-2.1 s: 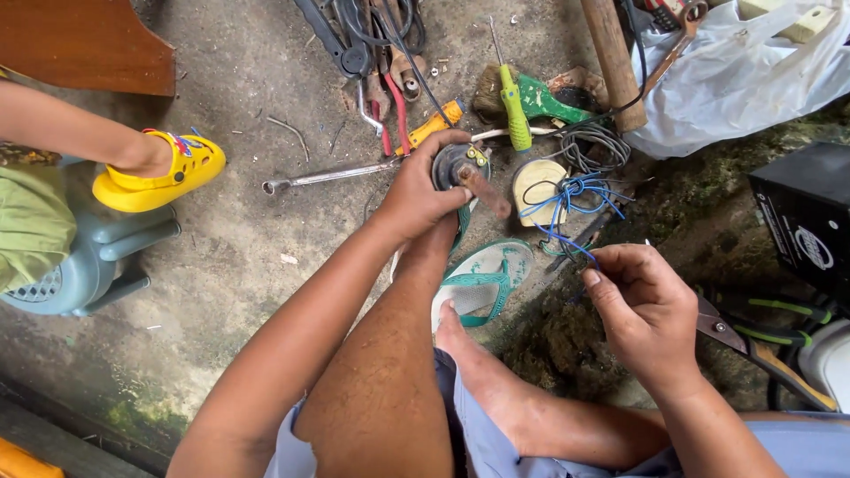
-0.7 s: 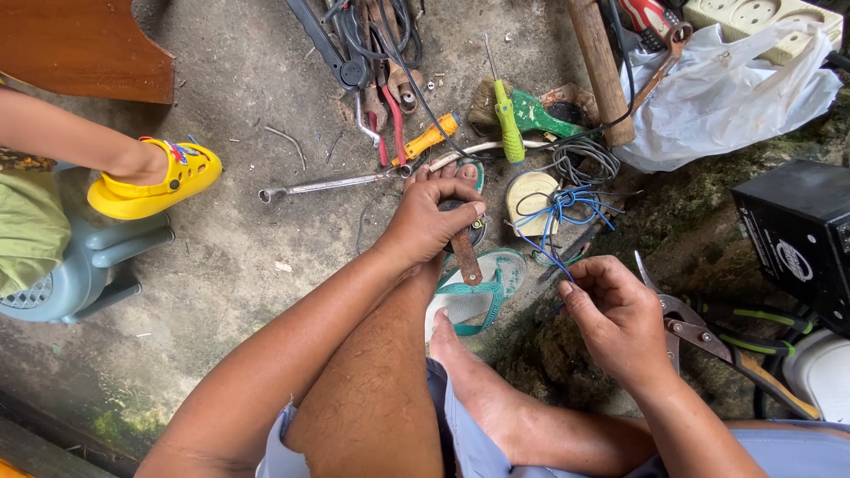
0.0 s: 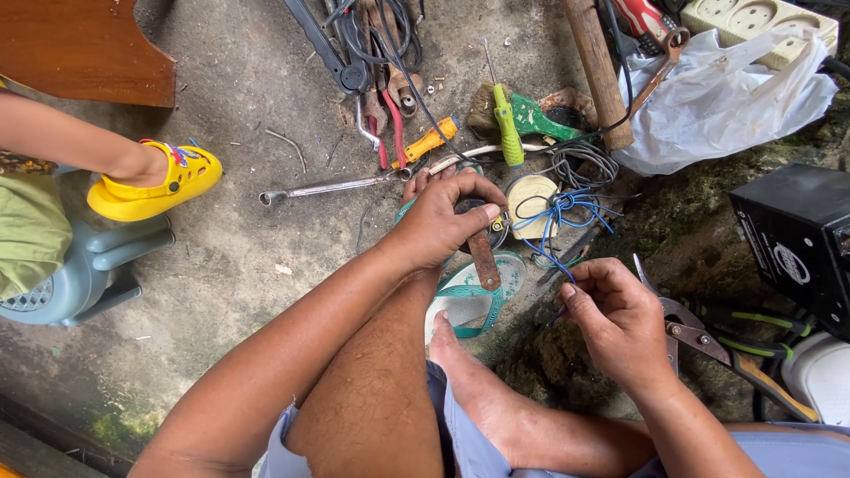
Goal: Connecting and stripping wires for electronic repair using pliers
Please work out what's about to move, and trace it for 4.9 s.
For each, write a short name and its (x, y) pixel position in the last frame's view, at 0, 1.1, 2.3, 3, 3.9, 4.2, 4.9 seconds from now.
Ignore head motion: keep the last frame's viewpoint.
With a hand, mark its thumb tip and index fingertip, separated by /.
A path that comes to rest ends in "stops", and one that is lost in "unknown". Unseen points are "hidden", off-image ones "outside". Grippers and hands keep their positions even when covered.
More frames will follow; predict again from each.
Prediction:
round metal horn with rusty bracket: (478, 228) (567, 246) (513, 256) (506, 260) (479, 293) (477, 299) (481, 315)
short blue wire: (556, 264) (581, 306) (626, 279) (659, 306) stops
green and black pliers: (754, 332) (754, 332) (754, 332) (721, 354) (606, 337) (590, 345) (594, 353)
left hand: (497, 215)/(500, 210) (581, 270)/(579, 271) (522, 281)/(541, 219) (518, 284)/(535, 221) (458, 319)/(512, 269) (462, 329)/(507, 276) (457, 328)/(507, 293)
right hand: (569, 288)/(571, 279) (579, 286)/(574, 279) (625, 339)/(618, 330) (734, 375)/(746, 353) (608, 392)/(607, 377) (596, 394)/(594, 373) (605, 400)/(605, 388)

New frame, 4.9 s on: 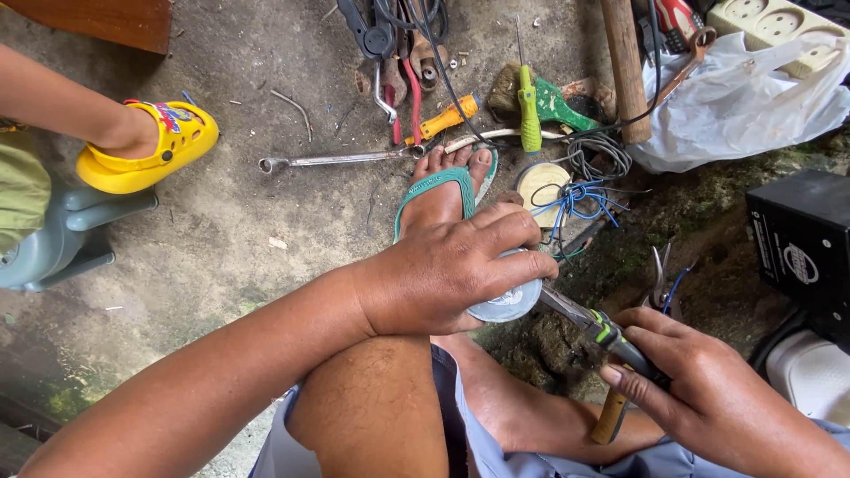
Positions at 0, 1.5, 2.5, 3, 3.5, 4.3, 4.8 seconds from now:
round metal horn with rusty bracket: (506, 288) (463, 306) (494, 250) (435, 211) (406, 216) (438, 195) (449, 198)
green and black pliers: (604, 332) hidden (570, 283) (596, 100) (588, 56) stops
lime green screwdriver: (529, 108) (529, 108) (529, 108) (529, 108) (518, 103) (538, 136) (575, 178)
left hand: (475, 301)/(540, 265) (466, 336)/(482, 278) (514, 260)/(495, 206) (464, 213)/(461, 200) (390, 160)/(428, 176) (429, 142)/(439, 136) (442, 132)/(477, 150)

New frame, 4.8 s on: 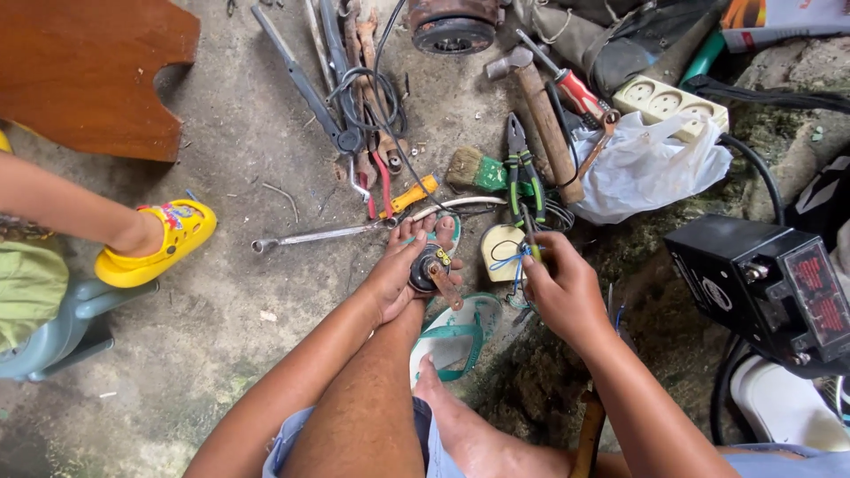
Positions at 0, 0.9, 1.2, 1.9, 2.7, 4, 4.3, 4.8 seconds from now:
round metal horn with rusty bracket: (430, 271) (579, 317) hidden outside outside stops
lime green screwdriver: (533, 246) (707, 332) outside outside outside outside outside outside
left hand: (418, 218)/(450, 228) (539, 227)/(541, 205) outside (745, 421)/(707, 389) outside outside/(788, 449) (738, 472)/(765, 439) outside
right hand: (529, 257)/(527, 237) (677, 318)/(659, 315) (834, 397)/(812, 393) outside outside outside outside outside

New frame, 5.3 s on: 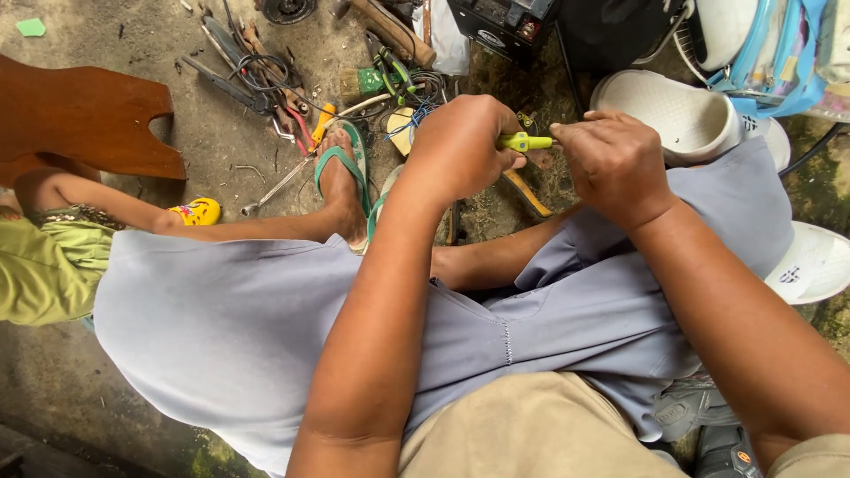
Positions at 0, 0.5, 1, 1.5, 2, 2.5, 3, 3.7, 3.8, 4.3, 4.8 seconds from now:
lime green screwdriver: (526, 142) (683, 67) (622, 64) (626, 78) (594, 81) (604, 79) (606, 66) (616, 70) stops
left hand: (512, 162)/(513, 148) (511, 105)/(494, 85) (542, 146)/(512, 121) (541, 148)/(515, 125) (538, 149)/(512, 127) (539, 146)/(513, 125) (536, 149)/(512, 130) (537, 145)/(510, 118) (538, 148)/(509, 121) stops
right hand: (563, 125)/(554, 127) (604, 89)/(607, 101) (550, 107)/(554, 107) (558, 104)/(559, 104) (544, 104)/(546, 107) (545, 101)/(547, 105) (543, 102)/(545, 106) (548, 91)/(551, 99) (547, 90)/(545, 101) stops

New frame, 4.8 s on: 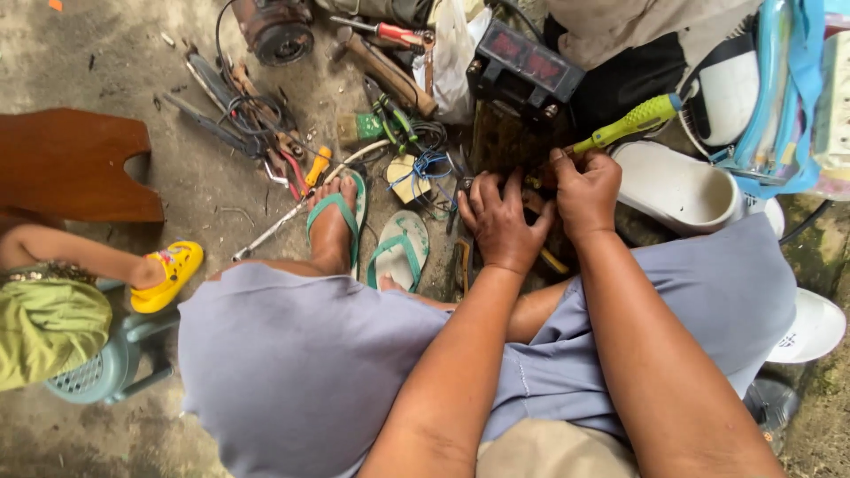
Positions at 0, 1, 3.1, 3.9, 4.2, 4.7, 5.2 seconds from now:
round metal horn with rusty bracket: (533, 193) (535, 191) hidden (431, 165) (414, 139) (397, 124) (461, 110)
lime green screwdriver: (628, 123) (618, 115) hidden (521, 176) stops
green hacksaw blade: hidden hidden hidden hidden hidden (604, 85) (543, 133)
left hand: (549, 203)/(519, 176) (552, 208)/(521, 177) (290, 176)/(308, 183) (312, 189)/(318, 190) (251, 187)/(250, 179) (422, 117)/(391, 97) (483, 115)/(451, 93)
right hand: (562, 147)/(562, 159) (560, 155)/(557, 165) (331, 19)/(326, 15) (471, 192)/(470, 195) unknown

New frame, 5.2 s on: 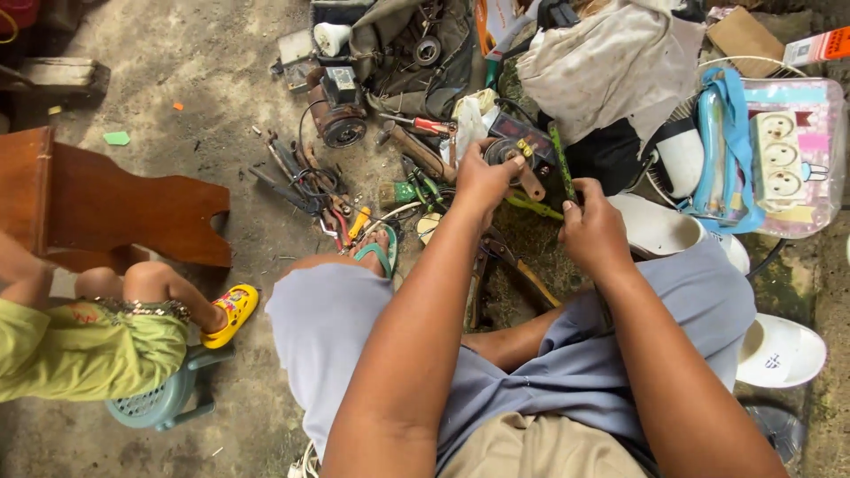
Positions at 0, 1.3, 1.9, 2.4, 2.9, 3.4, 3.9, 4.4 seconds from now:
round metal horn with rusty bracket: (506, 157) (537, 154) (538, 146) (534, 152) (537, 151) (537, 146) (528, 146) (525, 123)
green hacksaw blade: (563, 170) (558, 119) (551, 117) (554, 108) (557, 124) (559, 115) (554, 124) (559, 110)
left hand: (522, 158)/(498, 148) (542, 157)/(531, 134) (540, 150)/(528, 130) (538, 153)/(525, 133) (542, 153)/(531, 134) (544, 153)/(531, 130) (538, 153)/(511, 128) (535, 145)/(513, 113)
right hand: (573, 204)/(576, 185) (579, 152)/(567, 129) (575, 163)/(565, 135) (576, 150)/(567, 124) (581, 171)/(570, 141) (577, 156)/(570, 132) (578, 166)/(572, 143) (583, 149)/(571, 128)

